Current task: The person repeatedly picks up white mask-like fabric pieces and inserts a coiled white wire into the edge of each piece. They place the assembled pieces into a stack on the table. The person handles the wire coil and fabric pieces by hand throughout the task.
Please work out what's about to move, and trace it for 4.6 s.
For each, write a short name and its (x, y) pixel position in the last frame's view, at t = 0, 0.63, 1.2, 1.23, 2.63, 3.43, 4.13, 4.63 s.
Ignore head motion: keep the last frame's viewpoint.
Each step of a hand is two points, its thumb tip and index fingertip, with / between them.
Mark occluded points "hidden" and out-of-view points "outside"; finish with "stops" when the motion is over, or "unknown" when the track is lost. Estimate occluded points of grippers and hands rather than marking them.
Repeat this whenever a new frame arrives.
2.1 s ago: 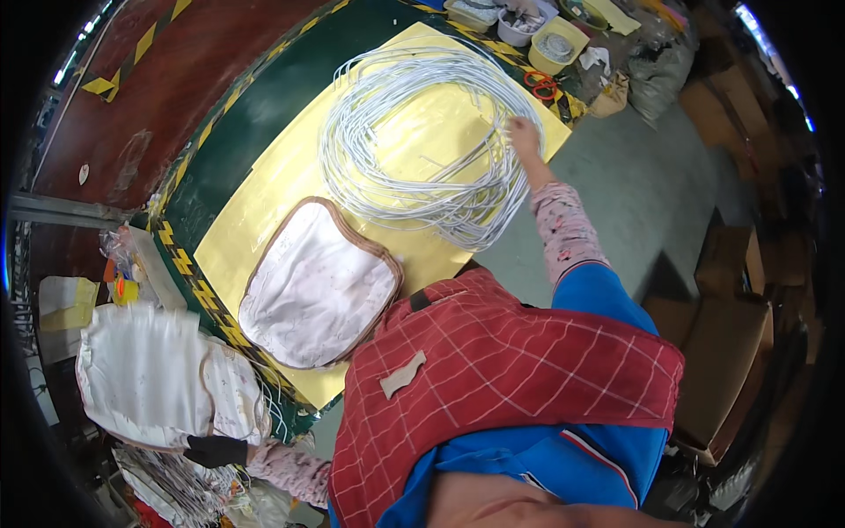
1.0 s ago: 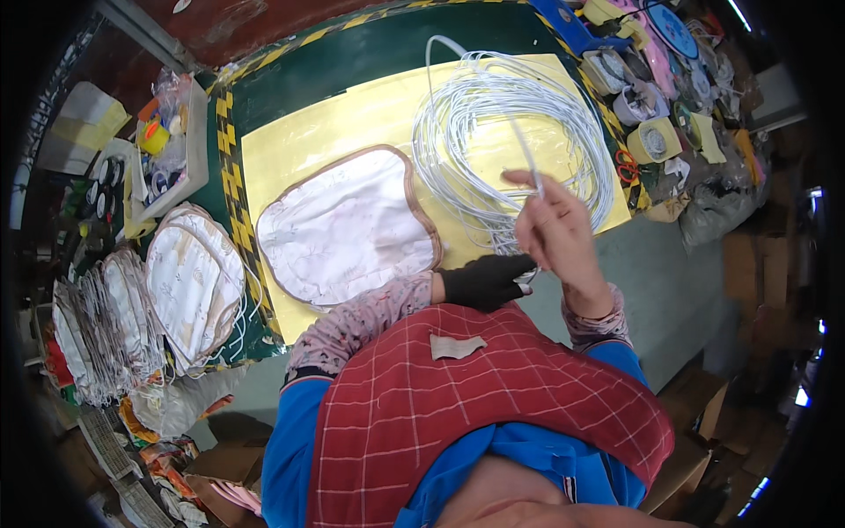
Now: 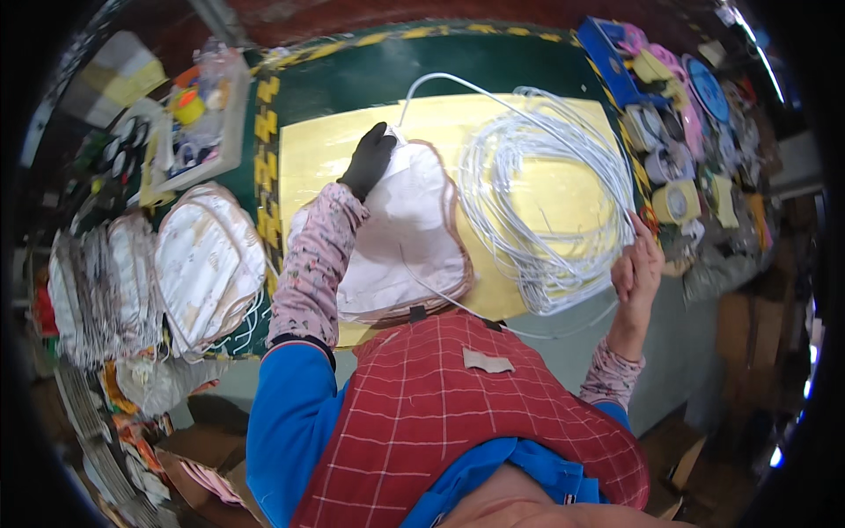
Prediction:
white printed fabric piece with brown trim: (403, 231) (366, 195) (324, 237) (325, 241) (426, 210) (235, 153) (205, 267) (205, 267)
bent white wire: (631, 218) (637, 194) (621, 182) (619, 184) (574, 258) hidden hidden hidden
bent white wire: hidden hidden hidden hidden hidden hidden (664, 217) (669, 201)
left hand: (387, 142)/(388, 134) (290, 159)/(284, 148) (283, 172)/(278, 145) (283, 175)/(278, 148) (359, 221)/(341, 171) (202, 272)/(201, 265) (498, 288)/(502, 251) (468, 314)/(471, 306)
right hand: (639, 236)/(626, 211) (653, 215)/(633, 188) (640, 200)/(615, 177) (639, 200)/(614, 178) (557, 230)/(551, 225) (554, 204)/(542, 200) (665, 230)/(651, 216) (679, 191)/(650, 162)

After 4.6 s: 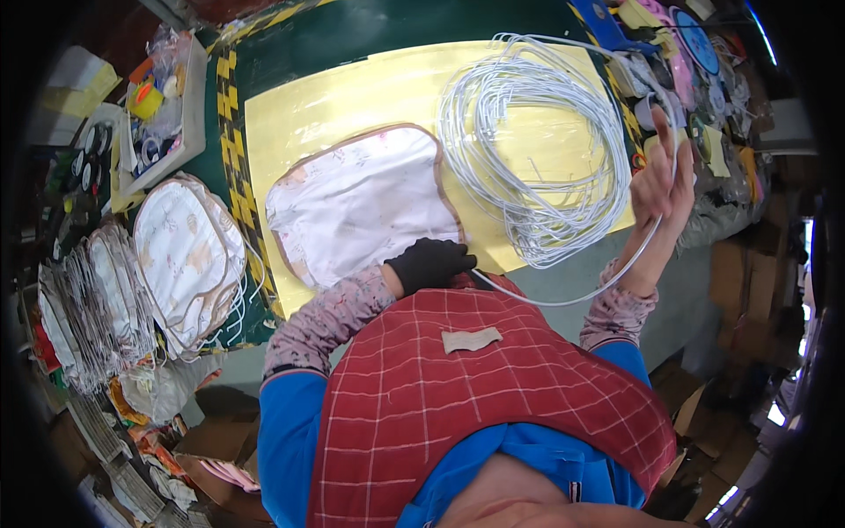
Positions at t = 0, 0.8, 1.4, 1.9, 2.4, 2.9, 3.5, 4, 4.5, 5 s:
white printed fabric piece with brown trim: (360, 207) (379, 181) (333, 185) (306, 228) (437, 145) (445, 170) (298, 85) (139, 213) (183, 262) (183, 262)
bent white wire: (673, 152) (642, 170) (642, 167) (589, 231) (641, 229) (582, 263) hidden hidden hidden hidden
bent white wire: hidden hidden hidden hidden hidden hidden hidden (605, 203) (618, 196) (637, 141)
left hand: (462, 275)/(464, 266) (338, 81)/(345, 85) (255, 130)/(268, 122) (546, 172)/(558, 161) (278, 136)/(266, 109) (357, 178)/(332, 111) (220, 220)/(193, 209) (177, 268)/(168, 264) (521, 257)/(534, 225) (458, 257)/(465, 251)
right hand: (686, 143)/(653, 110) (656, 193)/(637, 162) (654, 193)/(635, 156) (566, 187)/(526, 151) (625, 213)/(608, 171) (555, 207)/(553, 200) (496, 143)/(472, 142) (606, 200)/(608, 202) (620, 203)/(602, 185) (647, 128)/(626, 111)

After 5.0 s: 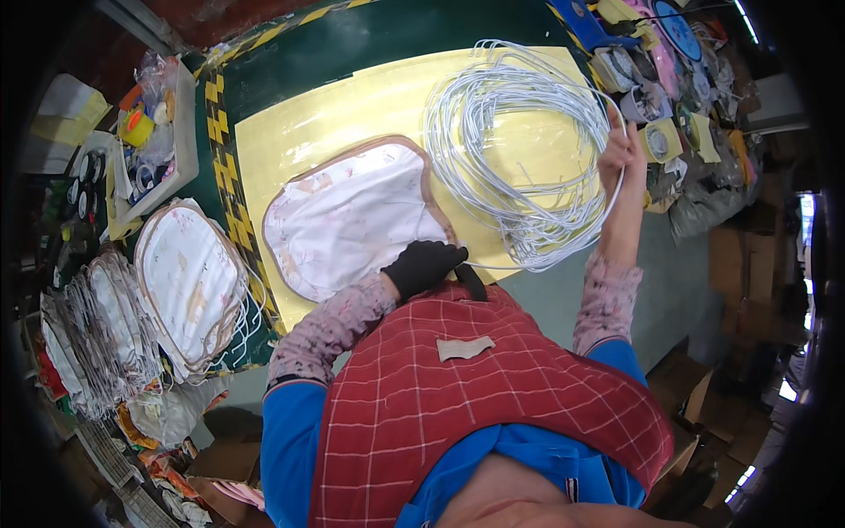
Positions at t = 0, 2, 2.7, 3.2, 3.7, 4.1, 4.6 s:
white printed fabric piece with brown trim: (353, 218) (271, 301) (353, 193) (380, 201) (303, 124) (110, 251) (188, 283)
bent white wire: (623, 139) (553, 225) (542, 211) (594, 207) (474, 201) hidden hidden
left hand: (454, 267)/(460, 260) (513, 201)/(501, 171) (316, 191)/(293, 159) (226, 278)/(209, 246) (244, 260)/(223, 256) (159, 300)/(146, 292) (371, 228)/(367, 205)
right hand: (632, 125)/(610, 110) (506, 193)/(467, 160) (506, 177)/(480, 147) (593, 153)/(566, 130) (478, 149)/(459, 173) (606, 186)/(604, 185) (607, 195)/(609, 196)

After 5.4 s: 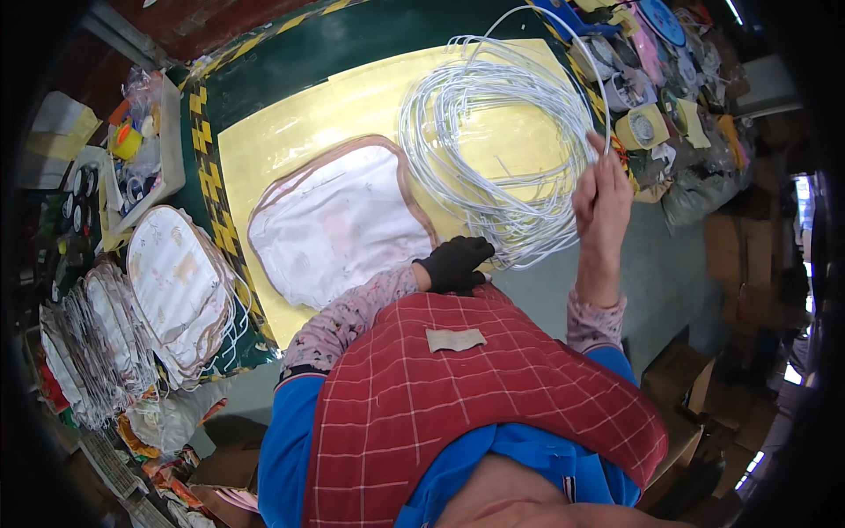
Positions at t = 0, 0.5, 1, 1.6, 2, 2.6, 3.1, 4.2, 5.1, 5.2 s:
white printed fabric piece with brown trim: (341, 224) (341, 224) (341, 224) (355, 229) (343, 195) (268, 239) (365, 164) (261, 115) (178, 280) (178, 280)
bent white wire: (607, 139) (576, 73) (612, 46) (551, 128) (595, 155) (461, 156) (533, 192) (442, 179) hidden hidden
bent white wire: hidden hidden hidden hidden hidden hidden hidden hidden (617, 175) (618, 157)
left hand: (485, 280)/(492, 254) (439, 242)/(447, 224) (455, 207)/(466, 202) (362, 160)/(360, 154) (287, 130)/(294, 122) (373, 163)/(370, 146) (244, 177)/(218, 153) (173, 249)/(171, 237) (354, 226)/(348, 203) (423, 236)/(426, 213)
right hand: (605, 157)/(587, 137) (593, 43)/(556, 34) outside (553, 144)/(543, 118) (608, 174)/(587, 149) (479, 173)/(442, 144) (507, 163)/(482, 139) (453, 121)/(429, 154) (613, 177)/(609, 174) (615, 173)/(604, 163)

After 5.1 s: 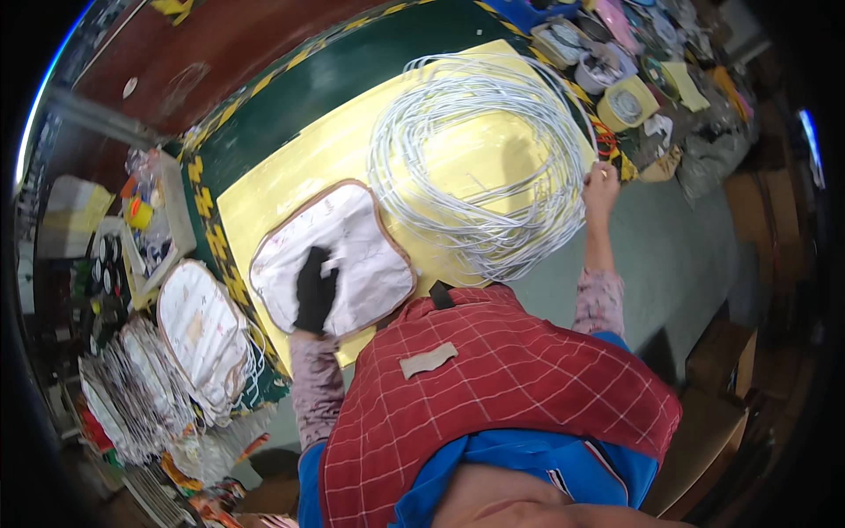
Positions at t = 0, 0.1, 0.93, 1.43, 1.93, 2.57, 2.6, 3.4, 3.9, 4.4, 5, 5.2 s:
white printed fabric piece with brown trim: (334, 260) (334, 260) (345, 267) (315, 242) (279, 259) (335, 176) (328, 171) (371, 209) (212, 115) (239, 138) stops
white printed fabric piece with brown trim: hidden hidden hidden hidden (271, 368) (271, 368) (271, 368) (271, 368) (271, 368) (282, 285) (164, 319) (164, 262)
bent white wire: (595, 161) (580, 144) (515, 139) (542, 143) (482, 148) (513, 170) (511, 172) (460, 180) (349, 157) (291, 149) stops
left hand: (334, 270)/(323, 251) (392, 271)/(390, 249) (351, 203)/(349, 192) (242, 203)/(251, 196) (219, 233)/(217, 221) (234, 248)/(205, 224) (236, 244)/(211, 220) (243, 350)/(230, 327) (147, 239)/(149, 238) (243, 288)/(236, 281) (287, 340)/(283, 332) (280, 335)/(277, 328)
right hand: (591, 165)/(587, 163) (577, 163)/(564, 156) (479, 159)/(477, 135) (538, 173)/(515, 149) (468, 190)/(432, 169) (410, 179)/(426, 191) (405, 186)/(421, 199) (341, 164)/(343, 162) (310, 187)/(319, 176) (252, 275)/(257, 277) (176, 278)/(180, 276) (174, 164)/(181, 164)

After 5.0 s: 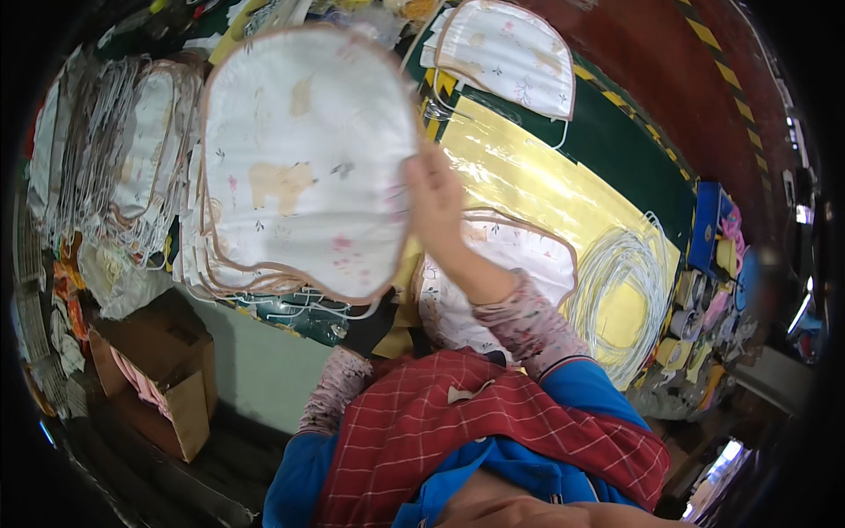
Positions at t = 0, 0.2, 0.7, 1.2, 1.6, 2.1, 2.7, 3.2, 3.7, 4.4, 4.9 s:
white printed fabric piece with brown trim: (310, 165) (421, 116) (498, 287) (489, 269) (489, 269) (489, 269) (489, 269) (489, 269) (478, 274) (527, 282) (560, 332)
bent white wire: hidden hidden hidden (614, 378) (653, 395) (696, 374) (695, 355) (700, 407) (669, 372) (663, 403) (666, 401)
left hand: (391, 298)/(392, 286) (398, 296)/(398, 284) (475, 318)/(484, 299) (487, 317)/(498, 293) (552, 359)/(562, 345) (569, 406)/(580, 397) (553, 337)/(558, 334) (552, 330)/(557, 329) (541, 234)/(545, 227) (593, 233)/(589, 225) (643, 334)/(650, 323)
right hand: (415, 157)/(412, 153) (608, 113)/(595, 110) (576, 280)/(564, 264) (616, 375)/(617, 375) (649, 399)/(650, 390) (691, 386)/(691, 364) (712, 332)/(709, 318) (730, 390)/(736, 366) (667, 383)/(673, 363) (657, 417)/(662, 399) (664, 410)/(669, 393)

